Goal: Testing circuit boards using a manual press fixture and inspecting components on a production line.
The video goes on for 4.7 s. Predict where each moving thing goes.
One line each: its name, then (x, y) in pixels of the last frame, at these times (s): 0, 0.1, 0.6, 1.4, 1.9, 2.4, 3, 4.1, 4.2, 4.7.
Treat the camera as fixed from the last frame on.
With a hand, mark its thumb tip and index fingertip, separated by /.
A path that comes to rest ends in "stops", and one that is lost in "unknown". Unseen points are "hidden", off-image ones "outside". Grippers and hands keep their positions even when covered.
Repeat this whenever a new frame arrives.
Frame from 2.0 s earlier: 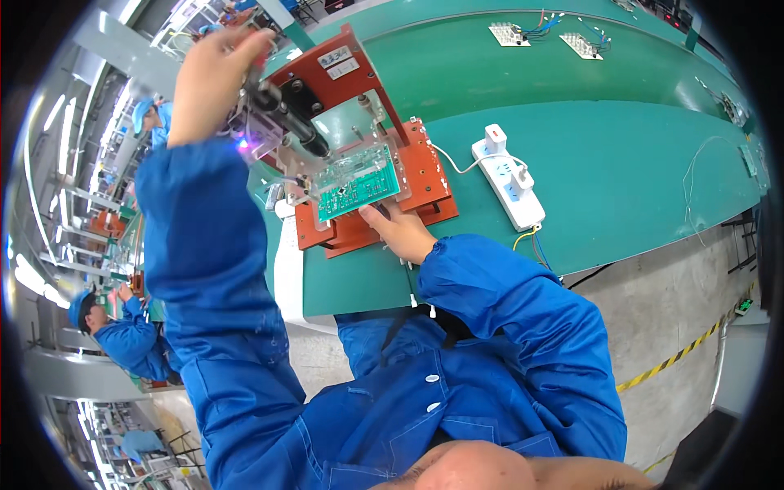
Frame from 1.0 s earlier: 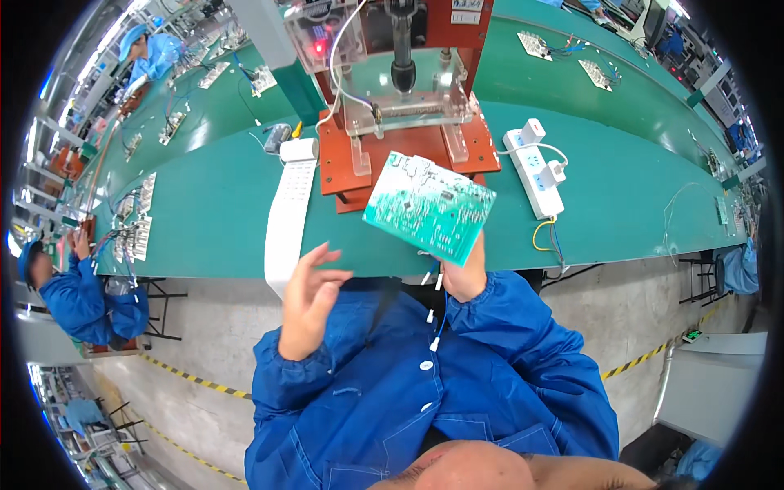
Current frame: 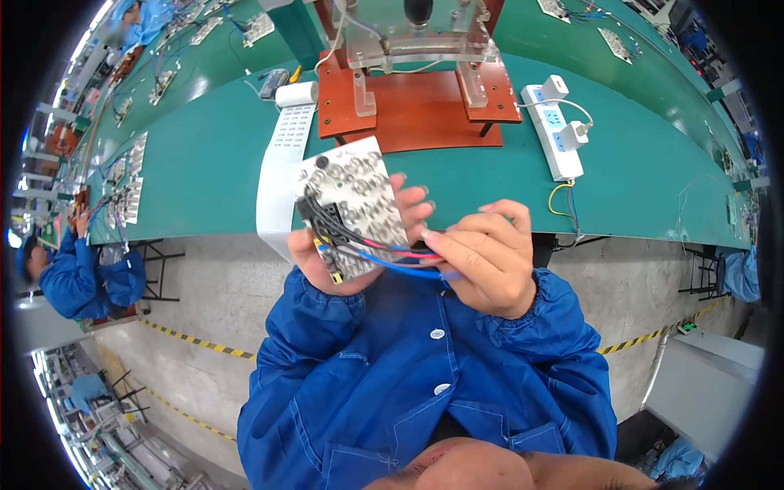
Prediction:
green and white circuit board with wires: (353, 208) (350, 204) (334, 199) (288, 191) (97, 269) (99, 289) (76, 275) (109, 284) (112, 279) (103, 296)
left hand: (296, 230)/(394, 174) (307, 226)/(390, 166) (285, 222)/(372, 161) (284, 211)/(318, 216) (80, 276)/(86, 277) (80, 303)/(87, 304) (58, 299)/(66, 298) (74, 296)/(78, 298) (83, 286)/(87, 287) (89, 293)/(95, 290)
right hand: (436, 258)/(433, 236) (438, 261)/(434, 239) (421, 279)/(410, 249) (332, 275)/(308, 258) (381, 199)/(373, 188) (398, 194)/(393, 190) (413, 192)/(409, 190) (404, 207)/(394, 196) stops

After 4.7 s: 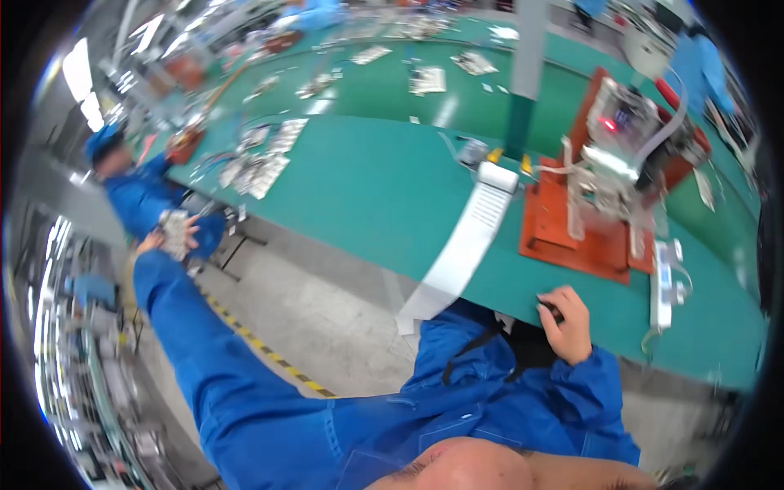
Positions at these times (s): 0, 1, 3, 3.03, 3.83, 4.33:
green and white circuit board with wires: (691, 170) (691, 170) (675, 272) (665, 280) (580, 289) (584, 210)
left hand: (162, 222)/(169, 223) (510, 299)/(521, 295) (611, 301)/(659, 313) (620, 302)/(668, 323) (557, 315)/(569, 255) (558, 232)/(554, 194)
right hand: (544, 309)/(543, 299) (559, 333)/(560, 323) (712, 293)/(702, 304) (697, 303)/(687, 314) (572, 329)/(572, 300) (593, 221)/(575, 229)

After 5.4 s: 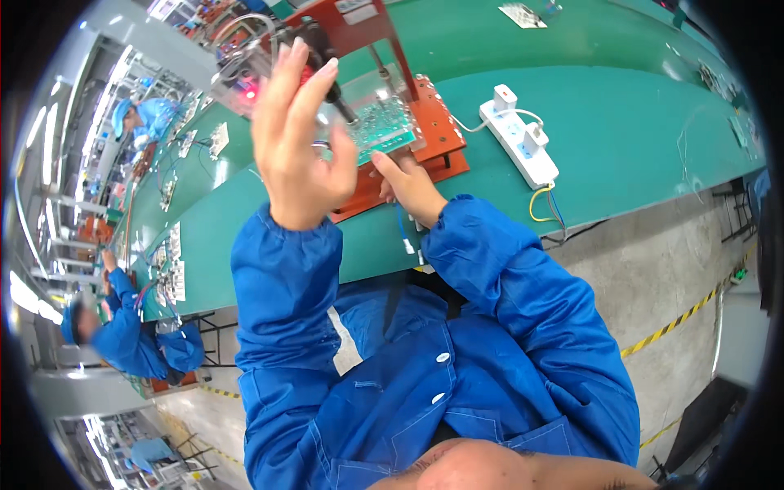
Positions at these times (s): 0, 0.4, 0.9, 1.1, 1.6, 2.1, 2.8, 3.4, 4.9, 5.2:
green and white circuit board with wires: (377, 132) (354, 145) (354, 145) (354, 145) (354, 145) (354, 145) (354, 145) (354, 145) (421, 260) (420, 262)
press lever with red handle: (284, 37) (303, 88) (303, 88) (303, 88) (303, 88) (303, 88) (301, 91) hidden hidden hidden
white label roll with trailing strip: (298, 226) (299, 228) (307, 249) (307, 249) (290, 235) stops
left hand: (326, 118)/(334, 65) (288, 233)/(276, 222) (310, 229)/(310, 215) (310, 228)/(309, 212) (310, 265)/(303, 256) (388, 256)/(387, 253) (397, 261)/(394, 256) (381, 253)/(381, 249) (406, 292)/(390, 235) (404, 292)/(389, 235)
right hand: (370, 161)/(373, 159) (400, 253)/(396, 228) (297, 222)/(288, 216) (298, 217)/(291, 212) (370, 257)/(353, 253) (438, 228)/(428, 210) (321, 133)/(318, 51) outside (453, 235)/(455, 231) (447, 231)/(449, 227)

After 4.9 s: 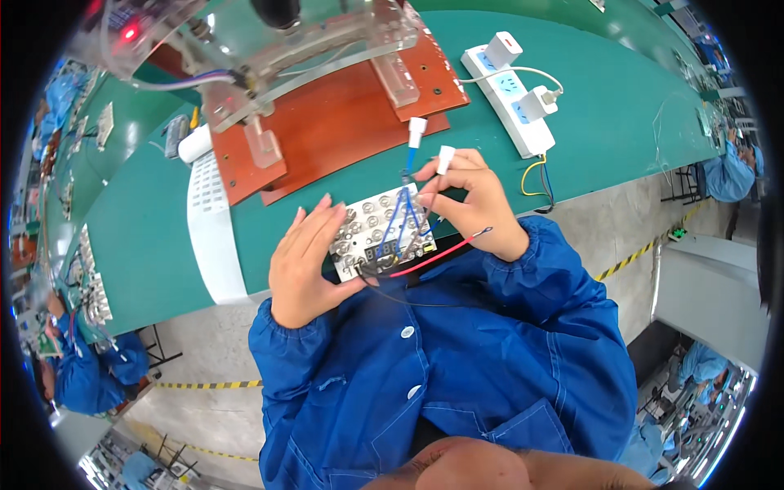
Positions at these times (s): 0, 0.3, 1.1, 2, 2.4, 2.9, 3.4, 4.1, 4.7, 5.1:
green and white circuit board with wires: (381, 233) (383, 231) (382, 230) (158, 291) (110, 110) stops
left hand: (369, 275)/(346, 209) (365, 275)/(343, 209) (367, 272)/(346, 206) (151, 274)/(160, 272) (101, 152)/(73, 165) (293, 244)/(294, 235) (291, 237)/(293, 235) (279, 238)/(281, 237) (312, 239)/(316, 235) (307, 259)/(308, 252)
right hand: (425, 203)/(427, 198) (416, 197)/(418, 192) (429, 216)/(414, 193) (439, 195)/(435, 188) (431, 221)/(425, 207) (574, 371)/(575, 354) (547, 319)/(539, 311) (589, 264)/(581, 262) (536, 36)/(542, 16) outside

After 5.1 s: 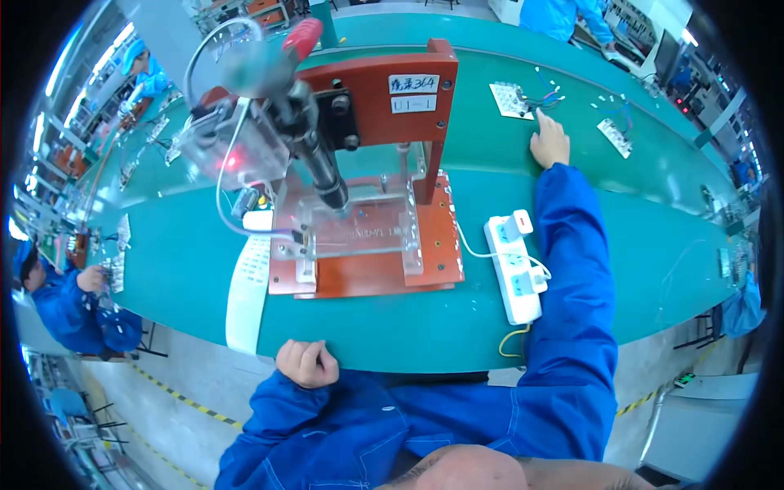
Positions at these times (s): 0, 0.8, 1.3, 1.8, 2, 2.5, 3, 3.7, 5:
green and white circuit board with wires: (511, 100) (526, 125) (687, 451) hidden outside outside outside (329, 462) (368, 238)
left hand: (317, 348)/(319, 343) (324, 344)/(327, 335) (377, 346)/(371, 329) (510, 418)/(526, 349) (489, 403)/(501, 357) (458, 413)/(464, 374) (302, 374)/(282, 309) (317, 416)/(322, 347) unknown
right hand: (534, 136)/(539, 111) (549, 140)/(542, 132) (617, 162)/(621, 146) (450, 346)/(428, 347) (380, 361)/(357, 373) (368, 365)/(349, 373) (420, 365)/(438, 351) (368, 437)/(356, 382) (351, 239)/(350, 248)

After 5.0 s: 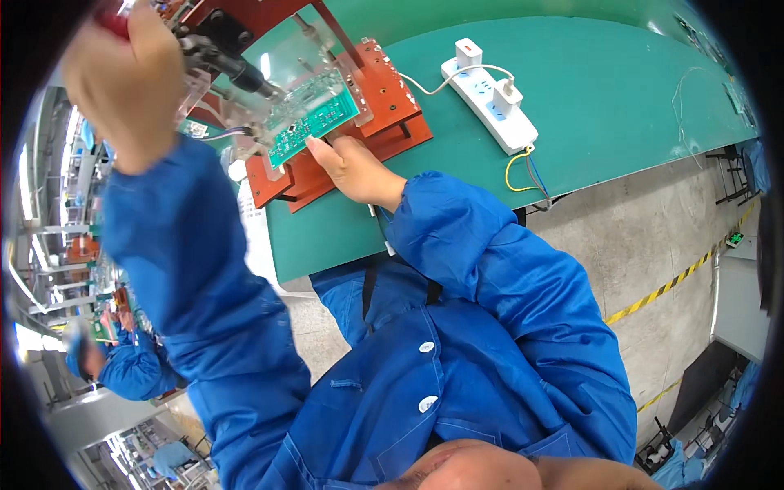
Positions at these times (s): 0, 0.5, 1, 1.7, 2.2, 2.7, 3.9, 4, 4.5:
white label roll with trailing strip: (255, 233) (255, 233) (267, 227) (269, 220) (267, 221) (266, 218) (256, 236) stops
right hand: (309, 141)/(320, 155) (342, 230)/(341, 199) (269, 224)/(262, 217) (262, 213)/(258, 209) stops

